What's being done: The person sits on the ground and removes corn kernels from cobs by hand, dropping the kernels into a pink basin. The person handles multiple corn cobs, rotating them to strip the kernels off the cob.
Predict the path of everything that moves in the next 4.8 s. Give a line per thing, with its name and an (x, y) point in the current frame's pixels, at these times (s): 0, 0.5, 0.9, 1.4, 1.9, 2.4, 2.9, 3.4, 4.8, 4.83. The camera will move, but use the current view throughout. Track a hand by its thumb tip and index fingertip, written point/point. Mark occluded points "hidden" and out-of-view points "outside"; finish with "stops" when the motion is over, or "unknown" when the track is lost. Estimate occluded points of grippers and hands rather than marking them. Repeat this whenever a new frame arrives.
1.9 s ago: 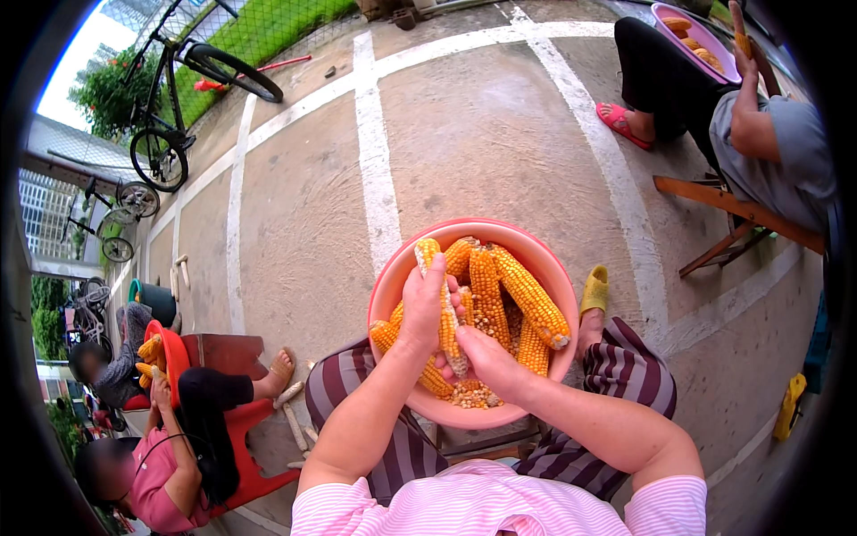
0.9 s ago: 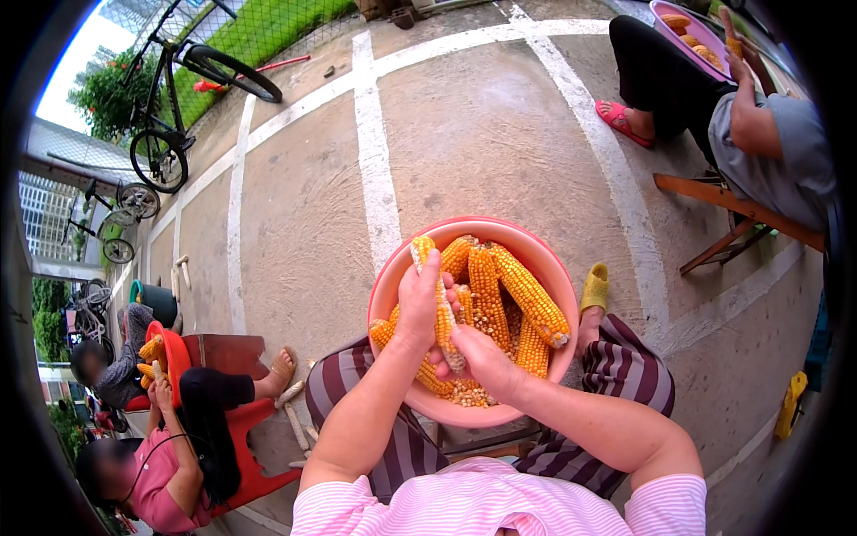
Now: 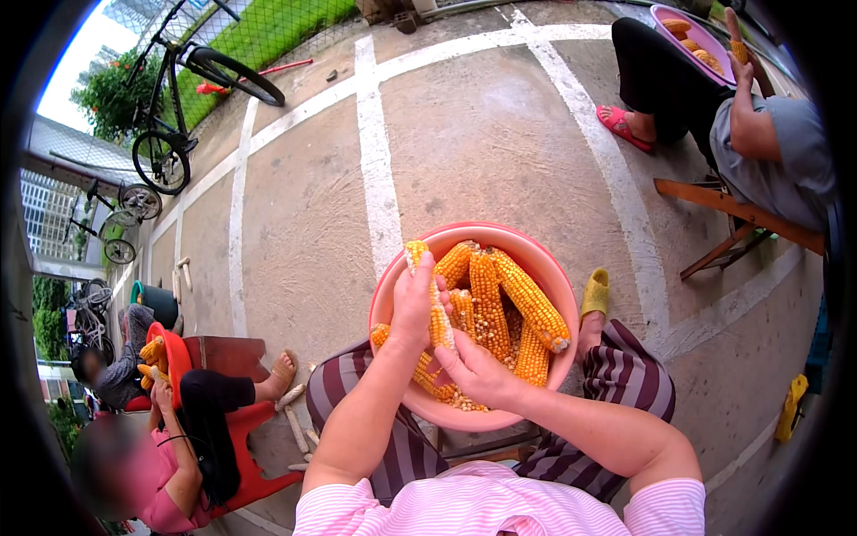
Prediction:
partly shelled corn cob: (433, 306) (438, 309) (439, 313) (440, 315) (444, 316) (445, 315) stops
left hand: (424, 252)/(433, 263) (446, 259)/(448, 269) (452, 264)/(453, 273) (455, 265)/(454, 274) (460, 267)/(458, 275) (462, 266)/(461, 272) (467, 269)/(463, 275) (474, 273)/(469, 273) (465, 267)/(466, 271) (463, 266)/(464, 269)
right hand: (439, 350)/(434, 347) (438, 360)/(422, 348) (439, 364)/(425, 358) (438, 364)/(422, 358) (439, 366)/(425, 363) (437, 363)/(425, 360) (432, 368)/(424, 364) (436, 366)/(431, 367) stops

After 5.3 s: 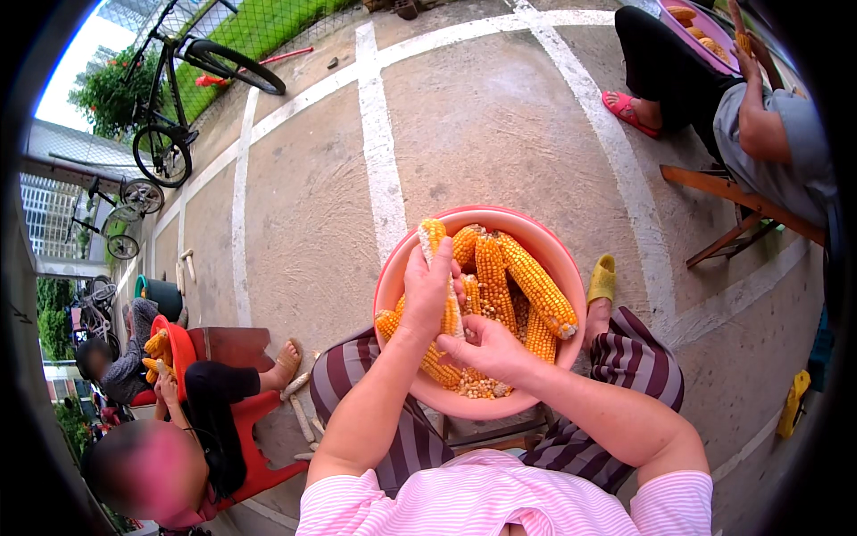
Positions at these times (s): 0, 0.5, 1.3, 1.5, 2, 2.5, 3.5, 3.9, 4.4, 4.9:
left hand: (447, 240)/(448, 247) (454, 244)/(457, 245) (465, 248)/(465, 252) (464, 249)/(465, 251) (460, 246)/(458, 254) (460, 246)/(462, 246) stops

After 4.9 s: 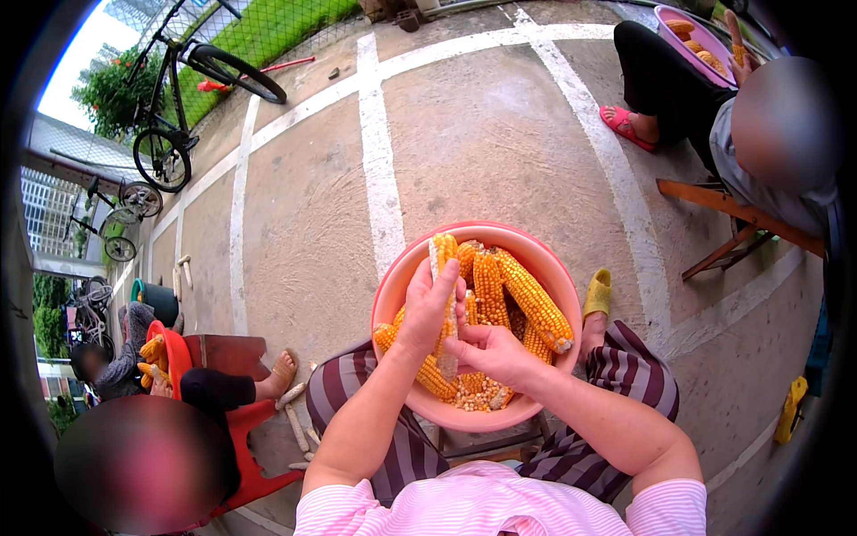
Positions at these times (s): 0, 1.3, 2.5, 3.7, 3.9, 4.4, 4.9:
right hand: (447, 338)/(441, 349) (448, 349)/(459, 354) (445, 347)/(438, 347) (445, 343)/(439, 349) (448, 342)/(444, 351) (449, 333)/(442, 337) (448, 340)/(441, 344)

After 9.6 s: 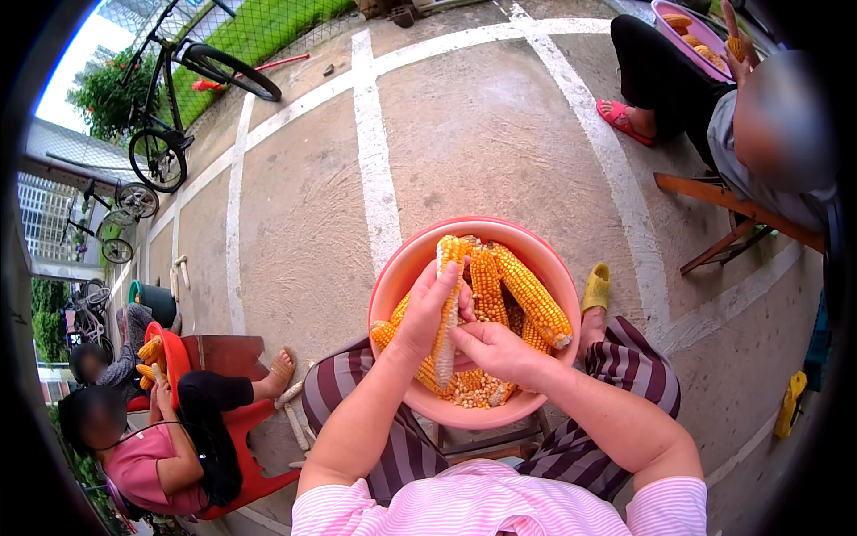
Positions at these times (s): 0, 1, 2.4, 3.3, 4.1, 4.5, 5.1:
partly shelled corn cob: (447, 311) (463, 305) (457, 295) (448, 329) stops
left hand: (452, 261)/(469, 264) (447, 261)/(470, 254) (415, 249)/(425, 226) (451, 274)/(469, 250) (458, 278)/(479, 252) stops
right hand: (452, 331)/(442, 349) (449, 334)/(452, 319) (472, 295)/(460, 298) (459, 313)/(449, 329) (456, 318)/(446, 325) (456, 326)/(450, 333) (458, 325)/(447, 335)

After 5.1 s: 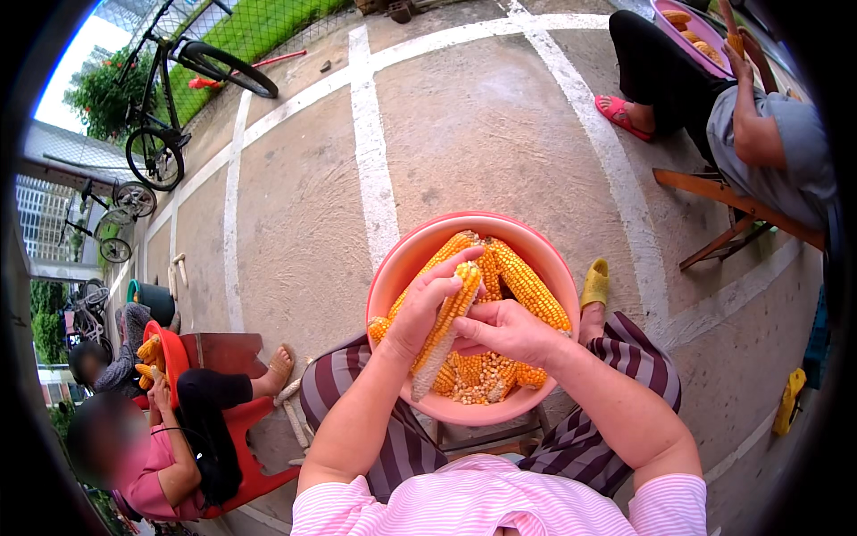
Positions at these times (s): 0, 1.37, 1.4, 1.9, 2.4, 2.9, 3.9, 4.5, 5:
left hand: (458, 280)/(479, 251) (451, 276)/(472, 250) (450, 275)/(472, 249) (454, 278)/(474, 248) (455, 281)/(473, 251) (456, 281)/(476, 250) (449, 267)/(463, 239) (446, 271)/(464, 243) (447, 275)/(468, 246)
right hand: (456, 321)/(445, 331) (459, 314)/(450, 322) (459, 312)/(449, 321) (457, 314)/(447, 321) (457, 319)/(448, 327) (460, 310)/(449, 324) (464, 290)/(451, 303) (458, 303)/(445, 304) (458, 300)/(450, 311)

